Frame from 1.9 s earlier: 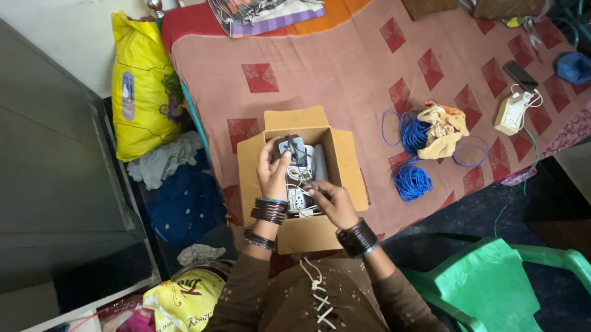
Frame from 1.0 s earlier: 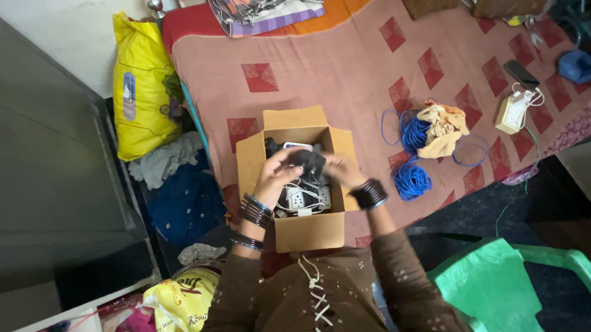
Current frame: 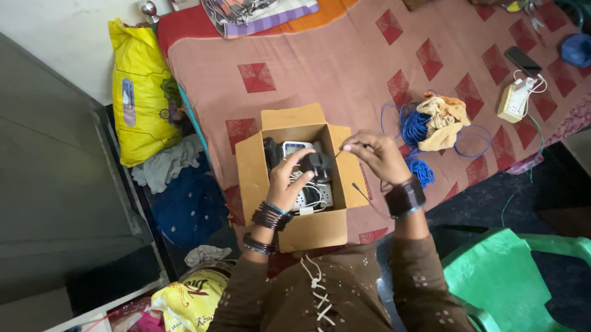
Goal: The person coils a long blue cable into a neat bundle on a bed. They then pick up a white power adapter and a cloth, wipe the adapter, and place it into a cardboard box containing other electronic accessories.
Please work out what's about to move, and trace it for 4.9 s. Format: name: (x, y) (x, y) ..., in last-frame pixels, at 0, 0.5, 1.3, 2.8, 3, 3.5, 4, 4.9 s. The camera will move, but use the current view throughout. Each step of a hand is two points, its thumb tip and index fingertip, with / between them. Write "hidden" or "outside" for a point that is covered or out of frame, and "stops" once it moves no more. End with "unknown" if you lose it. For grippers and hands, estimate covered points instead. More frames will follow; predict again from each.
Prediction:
black power adapter with cord: (314, 163) (301, 158) (304, 164) (293, 154) (298, 158) (312, 172) (314, 182) (316, 187)
left hand: (312, 172)/(311, 151) (295, 167)/(291, 147) (302, 173)/(304, 151) (292, 161)/(282, 145) (299, 167)/(290, 147) (314, 180)/(310, 158) (312, 188)/(316, 167) (302, 195)/(310, 161)
right hand: (347, 148)/(345, 148) (307, 186)/(306, 198) (347, 158)/(344, 174) (309, 194)/(304, 201) (325, 179)/(317, 187) (350, 157)/(327, 162) (347, 153)/(347, 134) (331, 171)/(332, 169)

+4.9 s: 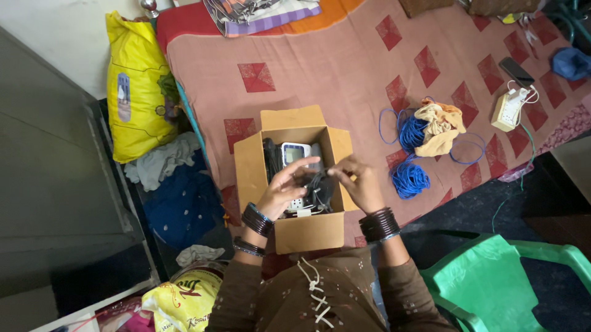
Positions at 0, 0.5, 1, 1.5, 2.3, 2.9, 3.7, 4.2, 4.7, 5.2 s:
black power adapter with cord: (319, 187) (310, 187) (310, 181) (307, 181) (307, 191) hidden hidden hidden hidden hidden
white charger cable: (305, 209) (305, 209) (305, 209) (305, 209) (305, 209) (301, 114) (298, 113) (303, 135) (307, 145) (310, 151)
left hand: (305, 195)/(314, 161) (294, 191)/(306, 167) (297, 182)/(313, 162) (299, 185)/(301, 168) (275, 187)/(275, 176) (284, 187)/(289, 180) (280, 188)/(289, 180) (284, 204)/(290, 188) (291, 195)/(289, 196) (288, 196)/(286, 195)
right hand: (334, 172)/(335, 170) (337, 175)/(328, 173) (333, 175)/(327, 170) (325, 190)/(318, 173) (313, 190)/(310, 188) (290, 211)/(285, 207) (285, 204)/(285, 201) (287, 209)/(284, 205) (289, 205)/(289, 199) (291, 203)/(296, 201)

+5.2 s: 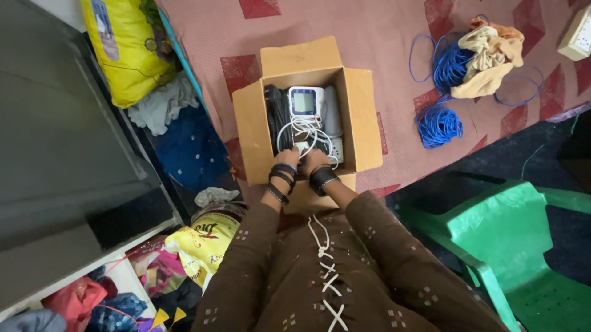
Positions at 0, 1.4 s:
left hand: (295, 153)/(293, 152) (307, 163)/(297, 142)
right hand: (297, 164)/(303, 161) (329, 148)/(330, 149)

